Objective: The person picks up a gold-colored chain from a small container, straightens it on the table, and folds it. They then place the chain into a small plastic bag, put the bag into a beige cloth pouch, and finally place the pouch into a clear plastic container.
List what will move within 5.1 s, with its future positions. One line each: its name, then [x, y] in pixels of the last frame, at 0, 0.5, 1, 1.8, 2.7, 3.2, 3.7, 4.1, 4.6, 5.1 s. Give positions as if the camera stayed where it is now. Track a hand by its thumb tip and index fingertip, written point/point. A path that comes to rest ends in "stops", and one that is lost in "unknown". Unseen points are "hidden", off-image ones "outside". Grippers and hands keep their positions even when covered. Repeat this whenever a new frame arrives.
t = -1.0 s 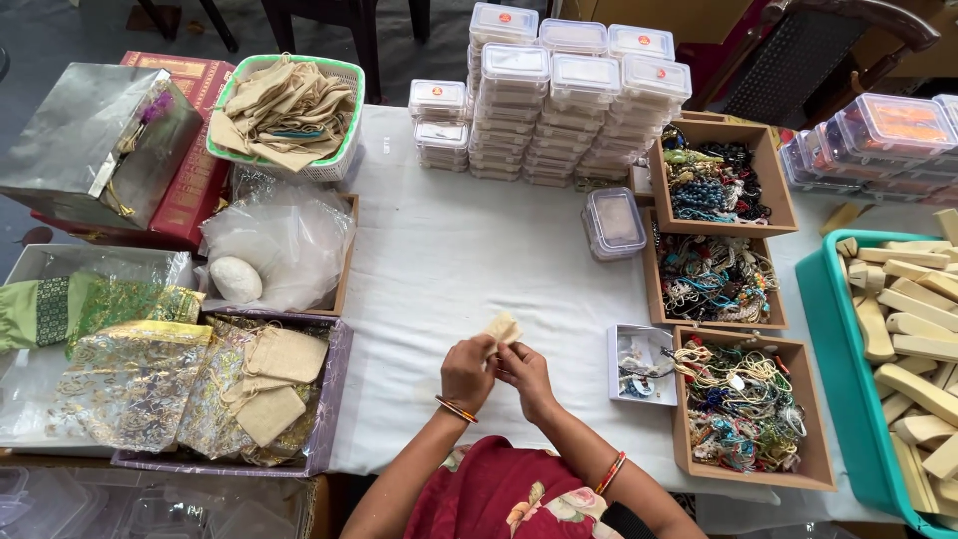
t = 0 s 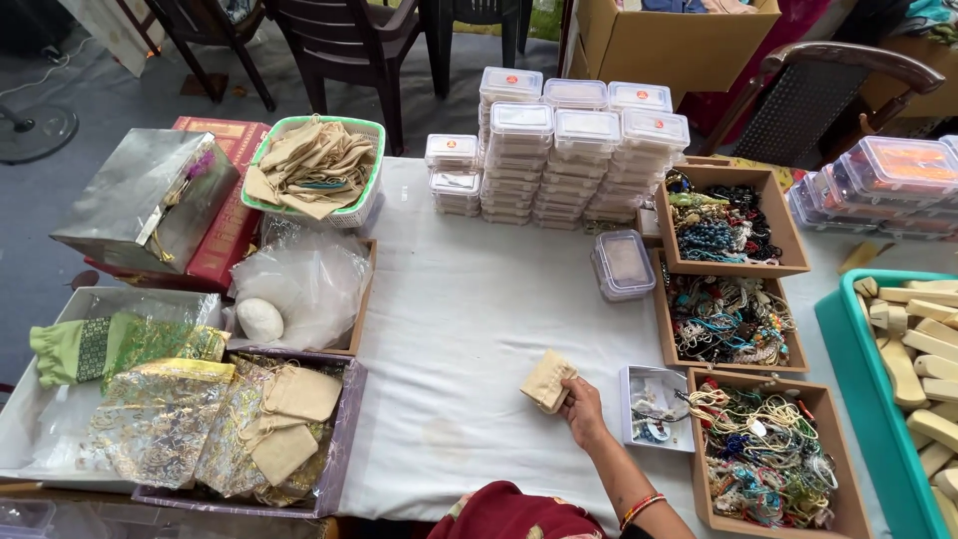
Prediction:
beige cloth pouch: [548, 380] [547, 380] [541, 373] [544, 368] [549, 350] [527, 365] [498, 377] [504, 378] [503, 379] hidden
clear plastic container with red sticker on its lid: hidden hidden hidden [472, 377] [508, 386] [501, 379] stops
right hand: [566, 377]/[556, 373] [563, 376]/[553, 373] [557, 370]/[548, 368] [558, 371]/[561, 368] [541, 370]/[550, 365] [535, 375]/[536, 354] [509, 388]/[500, 377] [501, 413]/[503, 391] [514, 385]/[532, 350] [516, 401]/[521, 382]

